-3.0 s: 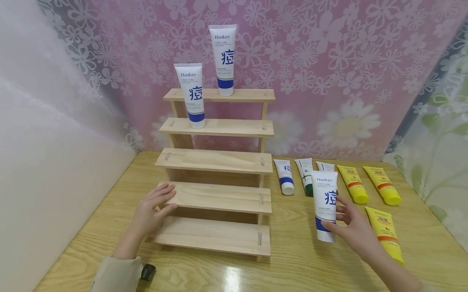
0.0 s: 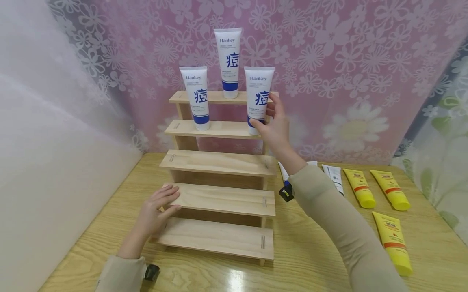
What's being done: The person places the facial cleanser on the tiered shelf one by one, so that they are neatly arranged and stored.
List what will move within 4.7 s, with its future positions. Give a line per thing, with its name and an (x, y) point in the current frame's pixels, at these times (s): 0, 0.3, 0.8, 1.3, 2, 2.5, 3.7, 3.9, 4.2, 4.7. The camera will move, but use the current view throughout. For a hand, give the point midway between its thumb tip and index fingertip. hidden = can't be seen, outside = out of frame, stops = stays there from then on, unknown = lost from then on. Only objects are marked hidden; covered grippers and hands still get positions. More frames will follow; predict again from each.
right hand: (263, 107) (263, 105) (262, 106) (263, 107) (262, 108) (265, 108) (307, 163) (312, 172) (327, 183) (349, 197)

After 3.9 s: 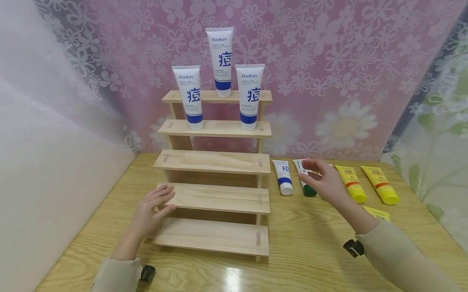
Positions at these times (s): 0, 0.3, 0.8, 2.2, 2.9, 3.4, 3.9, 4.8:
yellow cleanser tube: (379, 214) (379, 214) (379, 214) (379, 214) (382, 235) (381, 234) (370, 226) (353, 214)
right hand: (305, 169) (319, 179) (340, 193) (396, 229) (393, 234) (391, 233) unknown

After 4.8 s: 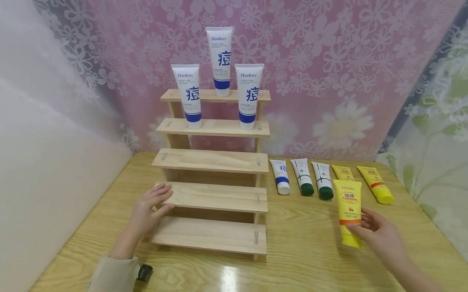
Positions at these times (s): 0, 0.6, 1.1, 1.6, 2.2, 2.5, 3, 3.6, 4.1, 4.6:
yellow cleanser tube: (350, 213) (323, 197) (302, 184) (285, 172) (260, 158) (246, 153) (223, 142) (200, 138) (194, 133) (193, 133)
right hand: (360, 215) (334, 203) (314, 192) (296, 181) (266, 165) (251, 159) (229, 148) (207, 143) (203, 139) (201, 141)

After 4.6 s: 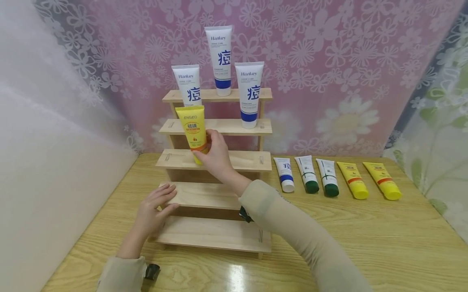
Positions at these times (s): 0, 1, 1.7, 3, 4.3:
right hand: (203, 142) (202, 147) (199, 146) (251, 162) (295, 171)

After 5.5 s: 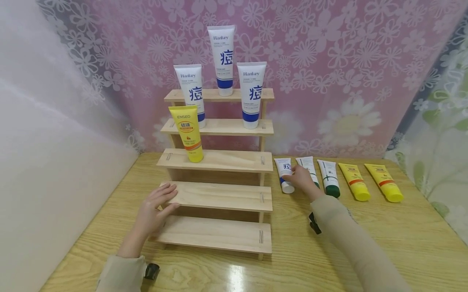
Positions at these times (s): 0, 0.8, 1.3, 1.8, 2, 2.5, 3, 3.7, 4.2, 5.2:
white and blue Hankey cleanser tube: (284, 174) (282, 173) (284, 173) (285, 170) (286, 167) (289, 165) (294, 161) (294, 153) (284, 145) (260, 134)
right hand: (291, 174) (287, 178) (289, 178) (288, 174) (291, 171) (294, 171) (301, 170) (301, 164) (292, 157) (266, 143)

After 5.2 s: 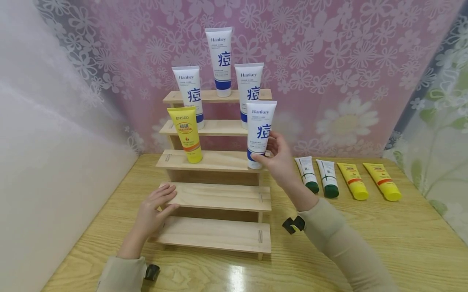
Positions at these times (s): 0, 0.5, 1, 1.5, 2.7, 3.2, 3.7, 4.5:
right hand: (264, 143) (260, 144) (256, 141) (256, 141) (256, 143) (267, 147) (283, 154) (298, 162)

